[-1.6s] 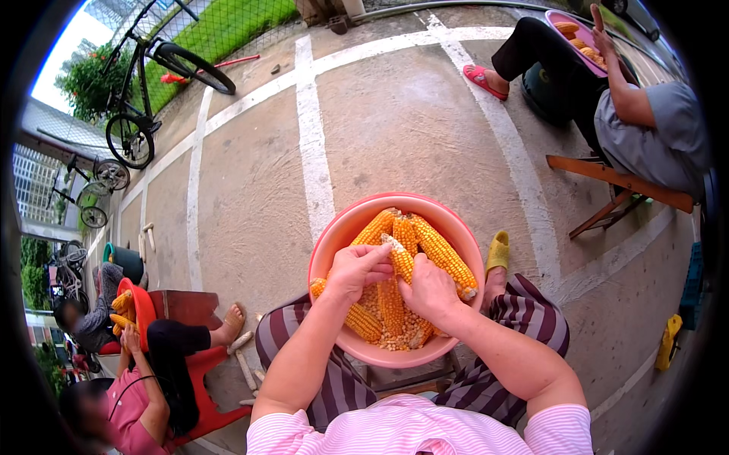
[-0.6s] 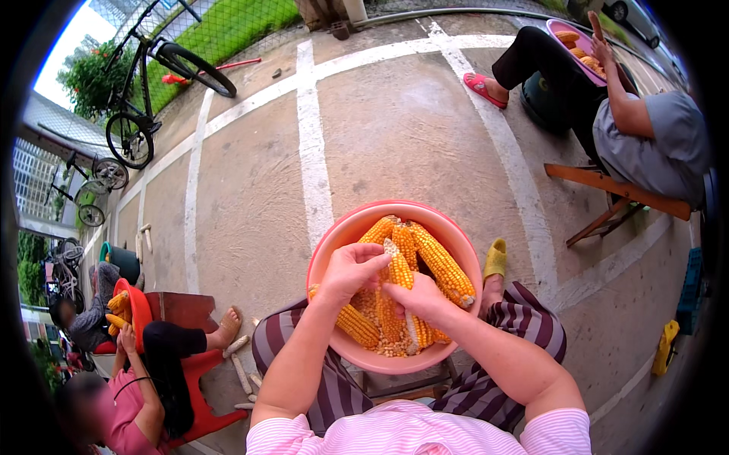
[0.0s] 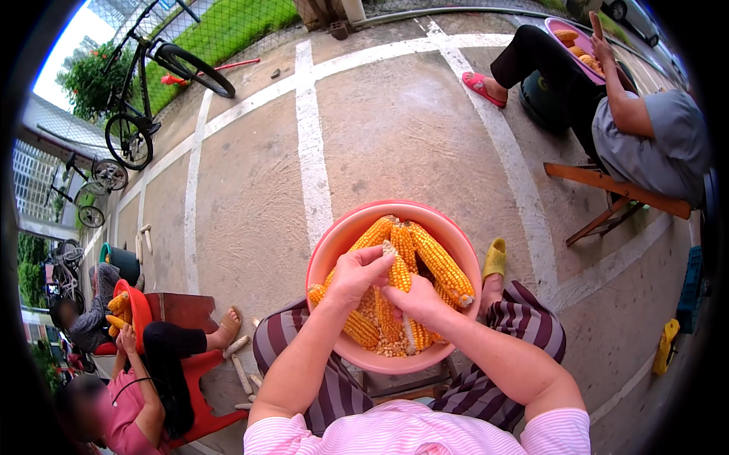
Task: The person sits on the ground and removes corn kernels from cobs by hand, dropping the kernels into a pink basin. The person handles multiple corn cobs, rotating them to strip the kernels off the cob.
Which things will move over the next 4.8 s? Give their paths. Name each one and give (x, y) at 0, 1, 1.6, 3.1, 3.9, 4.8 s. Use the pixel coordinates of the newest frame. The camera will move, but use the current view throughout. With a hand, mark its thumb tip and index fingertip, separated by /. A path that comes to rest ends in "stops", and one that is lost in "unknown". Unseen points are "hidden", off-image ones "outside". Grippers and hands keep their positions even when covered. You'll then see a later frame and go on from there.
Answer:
partly shelled yellow corn cob: (406, 289) (403, 288) (418, 280) (417, 283) (410, 280) (411, 282)
left hand: (391, 256)/(387, 250) (383, 252)/(380, 244) (403, 262)/(404, 268) (413, 266)/(419, 252) (403, 256)/(411, 254) (399, 256)/(410, 256)
right hand: (385, 286)/(385, 287) (384, 279)/(385, 279) (432, 236)/(404, 257) (432, 243)/(412, 251) (427, 238)/(402, 250) (423, 239)/(401, 259)

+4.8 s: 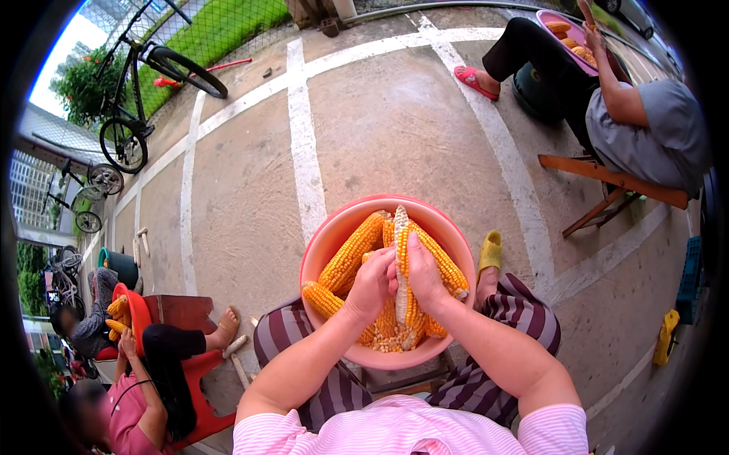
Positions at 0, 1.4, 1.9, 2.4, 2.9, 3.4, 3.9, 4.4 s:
partly shelled yellow corn cob: (404, 276) (401, 279) (400, 282) (395, 283) (398, 280) (396, 278) (389, 290) (379, 247)
left hand: (392, 251)/(404, 250) (389, 257)/(401, 260) (391, 260)/(402, 261) (386, 271)/(396, 268) (391, 254)/(400, 260) (392, 253)/(399, 257) (389, 268)/(392, 270) (317, 222)/(313, 218)
right hand: (415, 234)/(395, 254) (411, 242)/(393, 255) (409, 248)/(396, 255) (402, 254)/(393, 263) (408, 243)/(392, 254) (403, 245)/(393, 254) (391, 248)/(395, 262) (421, 223)/(412, 229)

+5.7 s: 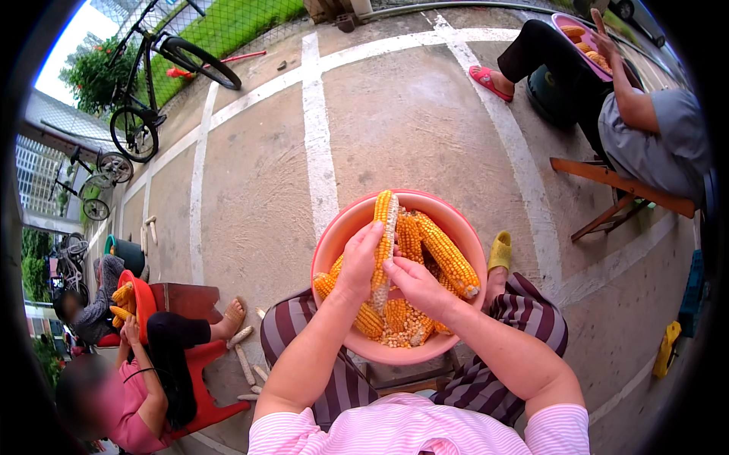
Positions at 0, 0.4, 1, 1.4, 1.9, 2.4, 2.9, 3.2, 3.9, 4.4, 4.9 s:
right hand: (386, 262)/(371, 266) (390, 264)/(372, 271) (395, 263)/(376, 273) (398, 259)/(377, 269) (392, 268)/(376, 271) (390, 267)/(374, 267) (393, 267)/(376, 268) (396, 269)/(377, 272) (389, 268)/(373, 272) (390, 269)/(375, 271) (385, 278)/(372, 273)

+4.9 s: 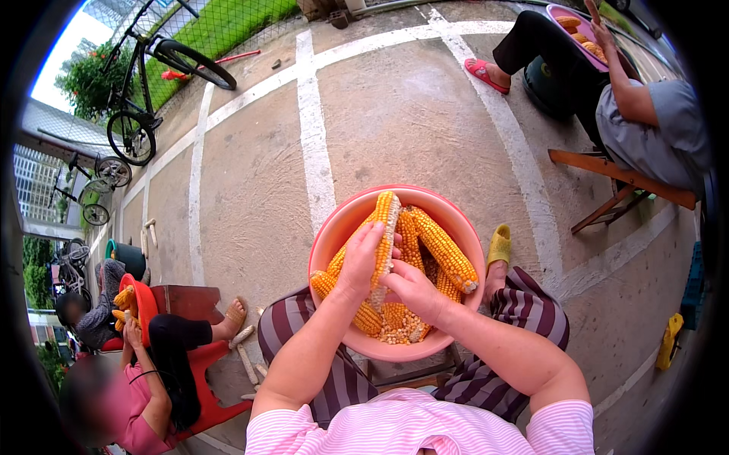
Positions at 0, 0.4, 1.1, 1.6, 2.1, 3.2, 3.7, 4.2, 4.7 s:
partly shelled yellow corn cob: (383, 250) (380, 249) (379, 250) (383, 250) (389, 247) (388, 265) (385, 264) stops
left hand: (380, 223)/(392, 224) (375, 223)/(390, 223) (374, 223)/(389, 222) (381, 225)/(392, 222) (388, 225)/(388, 216) (376, 221)/(386, 227) (366, 216)/(389, 218) (369, 218)/(390, 223) (370, 221)/(390, 227)
right hand: (382, 275)/(369, 270) (383, 267)/(368, 267) (376, 277)/(367, 268) (392, 253)/(372, 262) (405, 241)/(385, 248) (402, 255)/(381, 265) (400, 254)/(377, 258) (393, 262)/(376, 262) (393, 260)/(375, 261)

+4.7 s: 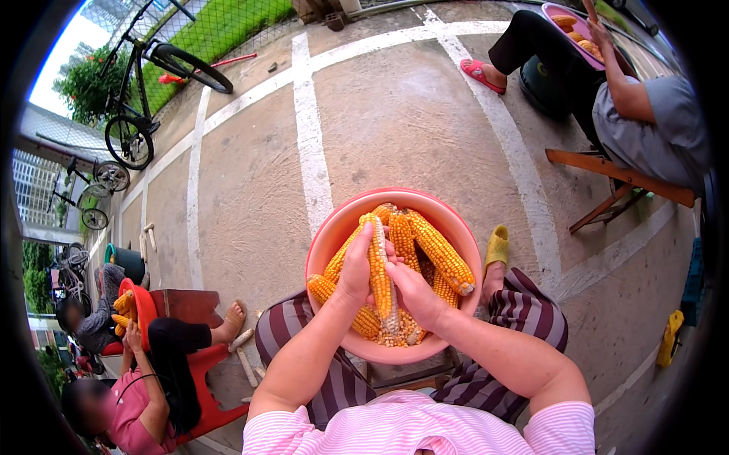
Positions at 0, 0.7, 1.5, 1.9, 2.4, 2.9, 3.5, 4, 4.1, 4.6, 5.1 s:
right hand: (390, 263)/(371, 264) (394, 270)/(373, 271) (385, 266)/(368, 270) (389, 261)/(367, 269) (387, 269)/(369, 270) (381, 272)/(365, 276) (382, 268)/(364, 275) (386, 272)/(365, 271) (385, 275)/(364, 273) (380, 277)/(363, 275) (383, 270)/(363, 271)

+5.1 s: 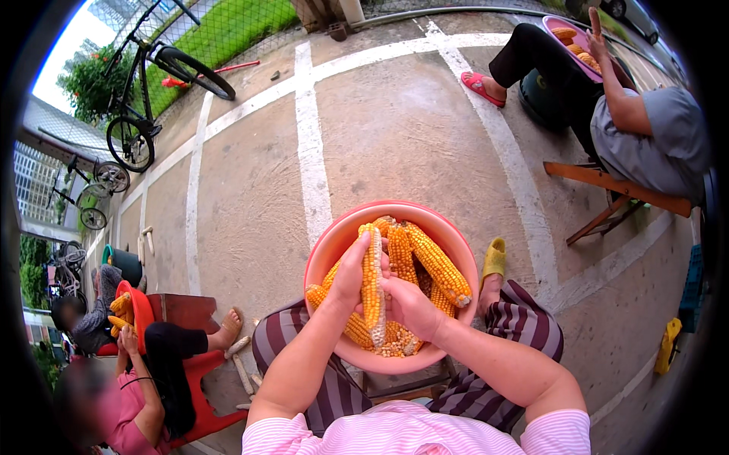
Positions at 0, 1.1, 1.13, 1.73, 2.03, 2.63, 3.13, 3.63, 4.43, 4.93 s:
left hand: (365, 233)/(385, 242) (359, 231)/(378, 242) (359, 232)/(378, 242) (365, 235)/(379, 244) (366, 233)/(380, 243) (360, 229)/(369, 238) (354, 230)/(367, 235) (354, 232)/(367, 240) stops
right hand: (381, 281)/(362, 281) (375, 291)/(361, 284) (375, 291)/(361, 284) (377, 288)/(360, 286) (381, 281)/(364, 284) (372, 289)/(359, 298) (374, 294)/(356, 297) stops

